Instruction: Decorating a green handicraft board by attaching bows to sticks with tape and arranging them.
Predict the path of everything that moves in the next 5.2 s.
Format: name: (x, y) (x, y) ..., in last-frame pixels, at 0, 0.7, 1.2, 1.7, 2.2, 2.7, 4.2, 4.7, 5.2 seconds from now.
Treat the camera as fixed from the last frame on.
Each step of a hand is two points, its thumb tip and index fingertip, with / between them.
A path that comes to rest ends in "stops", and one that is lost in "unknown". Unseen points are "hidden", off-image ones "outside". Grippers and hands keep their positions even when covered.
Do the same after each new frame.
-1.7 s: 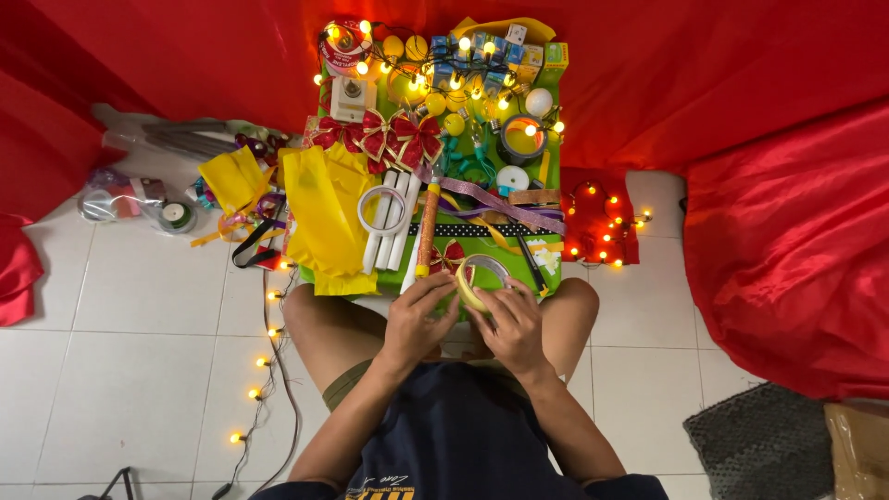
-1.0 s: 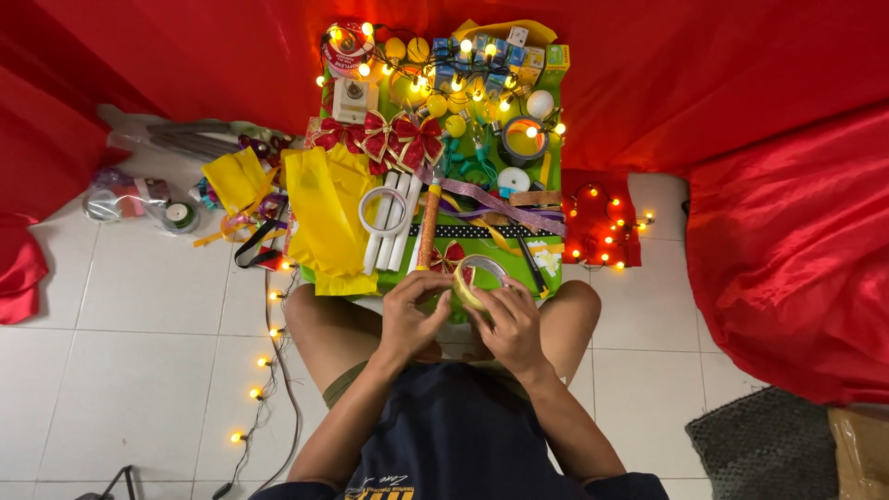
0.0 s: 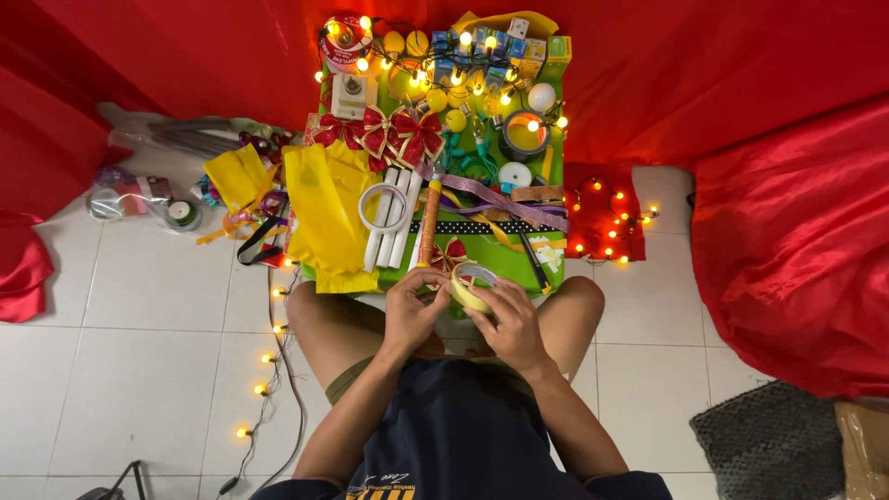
yellow tape roll: (475, 286) (487, 312) (461, 289) (444, 280) (443, 281) (444, 283) (439, 264) stops
black utility knife: (535, 262) (535, 262) (535, 259) (546, 254) (515, 265) (507, 269) (488, 307) stops
left hand: (449, 287)/(449, 284) (457, 316)/(473, 291) (464, 317)/(462, 304) (447, 304)/(446, 294) (448, 305)/(447, 295) (448, 307)/(449, 296) (421, 286)/(444, 295) (443, 294)/(444, 297) (440, 294)/(445, 297)
right hand: (466, 308)/(470, 287) (495, 321)/(491, 302) (534, 276)/(544, 264) (541, 274)/(538, 260) (521, 283)/(509, 267) (514, 287)/(502, 279) (492, 317)/(486, 301) stops

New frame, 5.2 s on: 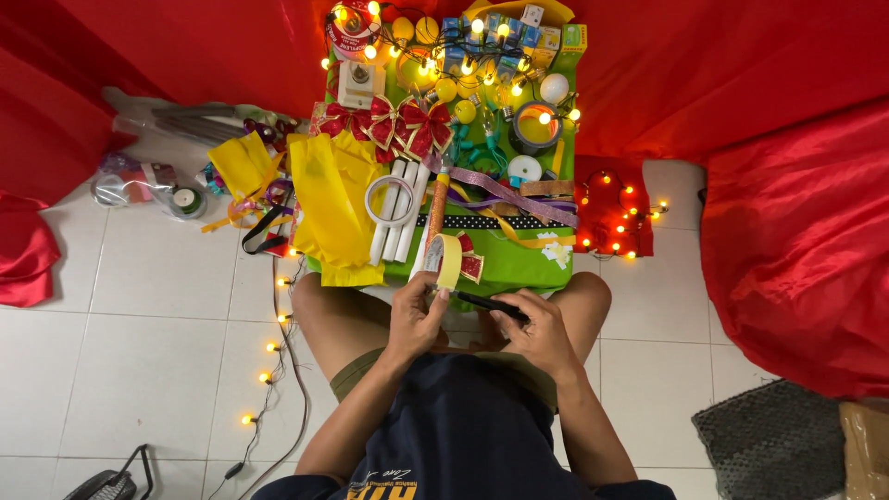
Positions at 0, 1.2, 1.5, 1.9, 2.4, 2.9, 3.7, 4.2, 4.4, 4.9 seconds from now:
yellow tape roll: (443, 261) (439, 259) (442, 260) (441, 258) (440, 257) (418, 252) (423, 254) (417, 256) (422, 260) (460, 284)
black utility knife: (492, 304) (486, 302) (485, 303) (485, 302) (489, 305) (552, 280) (550, 276) (506, 266) (502, 253) (511, 250)
left hand: (445, 289)/(449, 291) (440, 281)/(447, 291) (441, 281)/(447, 294) (441, 280)/(447, 290) (440, 280)/(445, 288) (415, 273)/(424, 276) (418, 276)/(425, 274) (415, 278)/(421, 273) (420, 283)/(426, 276) (450, 312)/(457, 305)
right hand: (495, 314)/(490, 300) (492, 310)/(490, 299) (490, 308)/(488, 298) (491, 308)/(488, 298) (495, 310)/(493, 302) (549, 292)/(544, 284) (548, 282)/(537, 274) (511, 267)/(503, 259) (502, 252)/(497, 245) (495, 267)/(499, 242)

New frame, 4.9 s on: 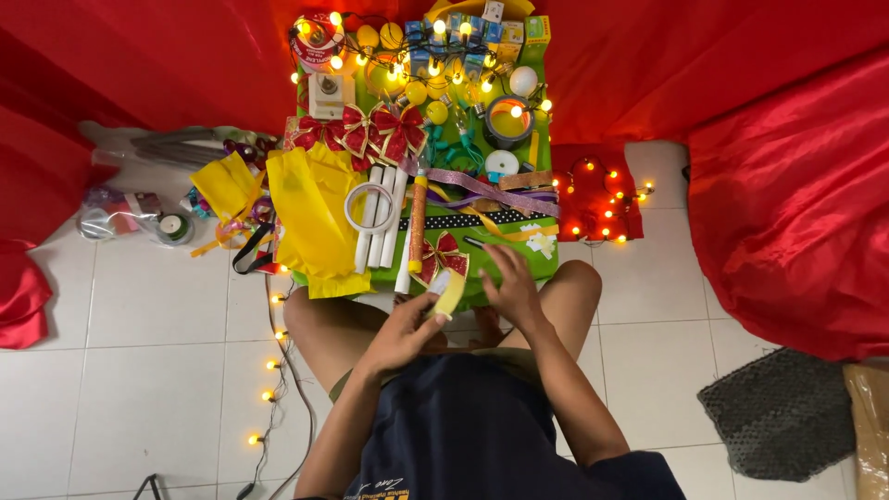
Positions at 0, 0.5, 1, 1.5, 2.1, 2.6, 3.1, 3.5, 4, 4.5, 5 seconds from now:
yellow tape roll: (444, 293) (471, 310) (530, 197) (517, 202) stops
small piece of tape: hidden (438, 314) (419, 297) (430, 299) (453, 303) (455, 305) (457, 305) (456, 303) (463, 307) (479, 284) (446, 257)
left hand: (439, 321)/(447, 313) (436, 318)/(451, 294) (420, 303)/(430, 292) (429, 305)/(439, 295) (454, 308)/(451, 292) (454, 310)/(453, 296) (454, 311)/(454, 299) (455, 310)/(454, 297) (461, 312)/(457, 300) (434, 289)/(429, 276) (430, 298)/(424, 278)
right hand: (483, 270)/(484, 245) (485, 325)/(488, 313) (526, 225)/(528, 217) (512, 228)/(514, 218) (464, 306)/(464, 289) (471, 307)/(472, 292) (472, 307)/(476, 292) (467, 311)/(472, 295) (471, 307)/(477, 292) (486, 289)/(484, 283) (452, 258)/(447, 256)

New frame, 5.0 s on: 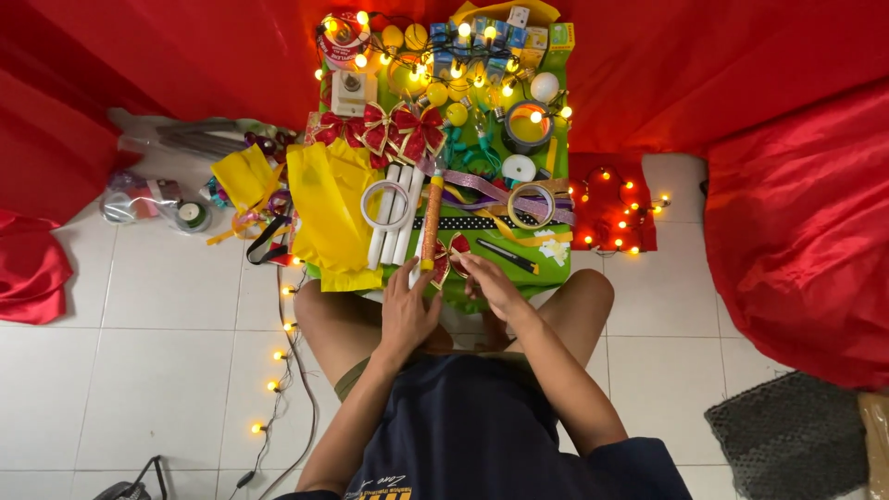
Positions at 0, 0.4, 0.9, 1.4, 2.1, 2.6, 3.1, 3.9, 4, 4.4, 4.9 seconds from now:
small piece of tape: (457, 254) (469, 256) (494, 266) (482, 296) (472, 291) (469, 292) (468, 291) (468, 292) (468, 292) hidden hidden
red bow with gold trim: (450, 258) (460, 256) (480, 258) (454, 275) (459, 286) (460, 287) (461, 288) (460, 287) (460, 287) (459, 287) (478, 284)
white stick: (420, 246) (424, 235) (430, 223) stops
left hand: (440, 294)/(435, 274) (443, 295)/(438, 269) (445, 290)/(439, 268) (442, 286)/(436, 270) (446, 291)/(444, 276) (449, 292)/(447, 278) (449, 294)/(448, 279) (448, 293)/(446, 280) (448, 294)/(446, 281) (451, 298)/(450, 285) (454, 293)/(449, 271)
right hand: (463, 256)/(458, 254) (476, 259)/(468, 255) (509, 266)/(489, 259) (496, 301)/(483, 282) (479, 296)/(483, 282) (480, 293)/(482, 280) (480, 293)/(482, 281) (482, 296)/(482, 282) (480, 296)/(481, 282) (469, 297)/(477, 280) (486, 291)/(495, 280)

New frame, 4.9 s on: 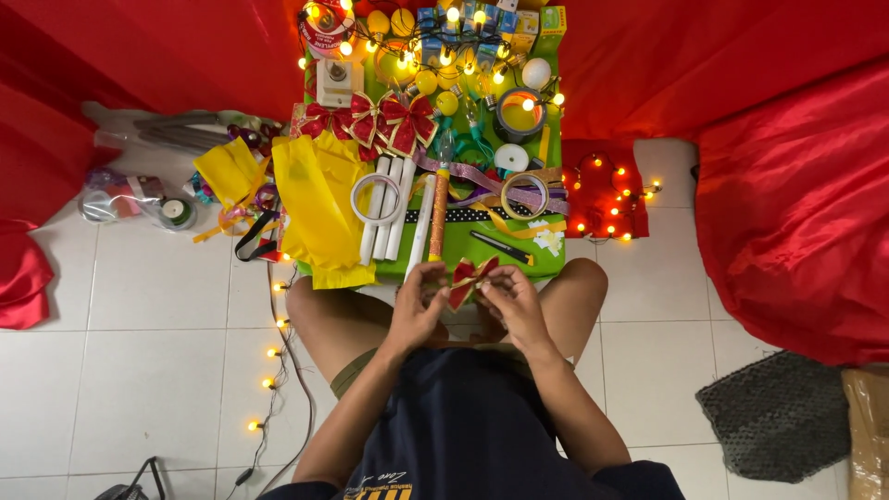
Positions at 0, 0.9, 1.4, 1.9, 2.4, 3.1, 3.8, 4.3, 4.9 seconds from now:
red bow with gold trim: (472, 279) (516, 256) (517, 241) (476, 241) (467, 244) (464, 251) (464, 252) (465, 253) (483, 262)
orange stick with clear bulb: (439, 212) (444, 194) (441, 245) (443, 266) (440, 273) (449, 276) (451, 279) (450, 279) (461, 274)
left hand: (449, 288)/(444, 267) (438, 205)/(437, 183) (442, 262)/(442, 232) (449, 295)/(441, 259) (457, 297)/(440, 264) (465, 296)/(439, 268) (467, 295)/(442, 269) (466, 295)/(442, 270) (468, 294)/(453, 263)
right hand: (481, 286)/(490, 274) (533, 276)/(536, 265) (534, 272)/(534, 257) (491, 279)/(489, 256) (488, 277)/(483, 253) (474, 287)/(474, 260) (467, 297)/(471, 266) (459, 301)/(470, 267) (428, 320)/(457, 276)

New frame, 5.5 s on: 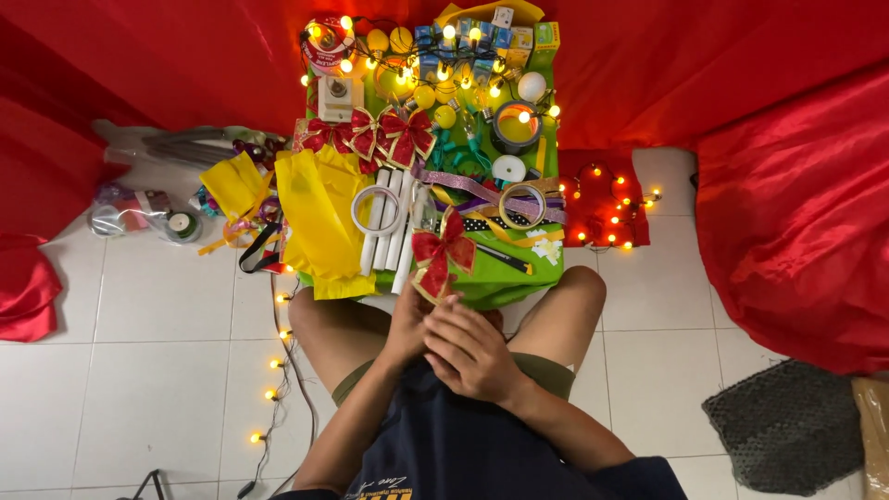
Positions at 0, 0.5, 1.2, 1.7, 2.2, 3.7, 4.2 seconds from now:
red bow with gold trim: (443, 250) (441, 256) (449, 260) (458, 266) (466, 273) (480, 278) (479, 275)
orange stick with clear bulb: (433, 271) (440, 305) (448, 322) (455, 327) (462, 333) (463, 325) (463, 324)
left hand: (457, 301)/(442, 270) (437, 317)/(445, 291) (436, 323)/(465, 307) (448, 333)/(471, 311) (462, 341)/(476, 317) (462, 339)/(474, 314) (462, 336)/(475, 309)
right hand: (419, 354)/(419, 333) (469, 296)/(471, 280) (475, 284)/(462, 269) (462, 294)/(465, 270) (475, 286)/(478, 283) (474, 292)/(485, 285) (468, 289)/(488, 278)

